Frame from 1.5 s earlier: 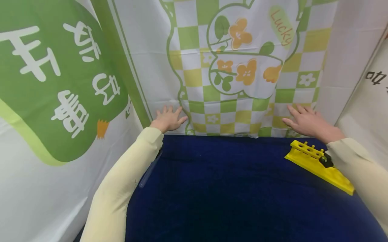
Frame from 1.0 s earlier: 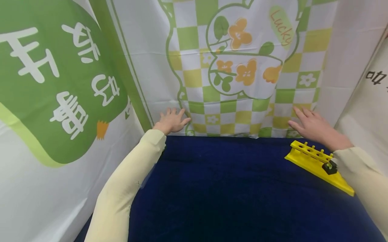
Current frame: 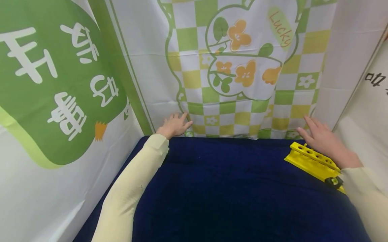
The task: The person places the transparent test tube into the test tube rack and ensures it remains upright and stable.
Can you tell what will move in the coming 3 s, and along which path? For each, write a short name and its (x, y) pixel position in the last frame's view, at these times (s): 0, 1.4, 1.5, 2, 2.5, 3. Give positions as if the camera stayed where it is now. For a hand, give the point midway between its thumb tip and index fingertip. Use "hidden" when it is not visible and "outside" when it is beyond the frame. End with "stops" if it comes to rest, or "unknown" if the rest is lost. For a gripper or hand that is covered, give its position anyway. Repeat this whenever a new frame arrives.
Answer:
left hand: (185, 118) (197, 119) (198, 119) (202, 119) (207, 120) (209, 121)
right hand: (293, 122) (315, 137) (315, 138) (322, 143) (328, 149) (332, 152)

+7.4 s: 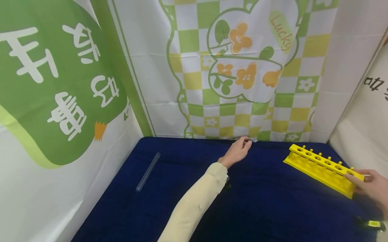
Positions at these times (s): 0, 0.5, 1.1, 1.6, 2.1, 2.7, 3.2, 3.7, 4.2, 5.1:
left hand: (245, 139) (252, 142) (257, 144) (262, 148) (266, 150) (271, 152) (275, 153) (279, 154) stops

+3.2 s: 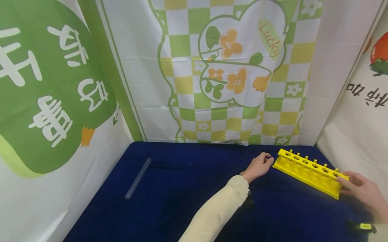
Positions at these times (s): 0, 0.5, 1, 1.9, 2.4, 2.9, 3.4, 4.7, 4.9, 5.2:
yellow test tube rack: (308, 172) (309, 172) (309, 173) (309, 173) (309, 174) (308, 173) (307, 173) (298, 170) stops
right hand: (330, 174) (330, 174) (330, 174) (327, 174) (328, 174) (328, 172) (328, 172) (319, 167) (318, 167) (316, 166)

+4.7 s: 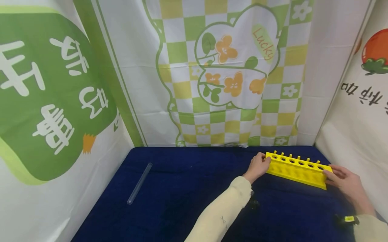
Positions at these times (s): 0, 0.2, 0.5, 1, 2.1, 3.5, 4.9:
yellow test tube rack: (297, 169) (296, 169) (295, 169) (294, 169) (289, 168) (282, 167) (275, 166)
left hand: (261, 155) (261, 156) (260, 156) (259, 157) (255, 158) (249, 159) (243, 159)
right hand: (317, 166) (316, 166) (314, 165) (313, 165) (309, 163) (300, 161) (292, 158)

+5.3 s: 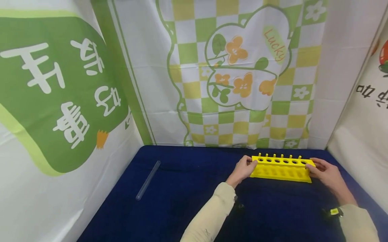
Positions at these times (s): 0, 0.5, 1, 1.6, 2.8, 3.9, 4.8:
yellow test tube rack: (282, 168) (278, 168) (276, 168) (271, 167) (262, 166) (255, 166) (249, 166)
left hand: (249, 161) (246, 160) (244, 160) (240, 160) (232, 159) (225, 159) (220, 159)
right hand: (299, 161) (296, 160) (294, 160) (288, 159) (279, 159) (271, 158) (265, 158)

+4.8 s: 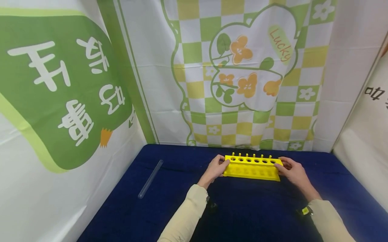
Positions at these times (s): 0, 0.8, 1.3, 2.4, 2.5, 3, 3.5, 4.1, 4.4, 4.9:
yellow test tube rack: (252, 167) (246, 167) (244, 167) (239, 167) stops
left hand: (223, 159) (216, 159) (215, 159) (210, 160) (209, 159) (207, 159) (207, 160) (207, 160) (206, 160) (200, 159)
right hand: (269, 160) (262, 159) (260, 160) (255, 160) stops

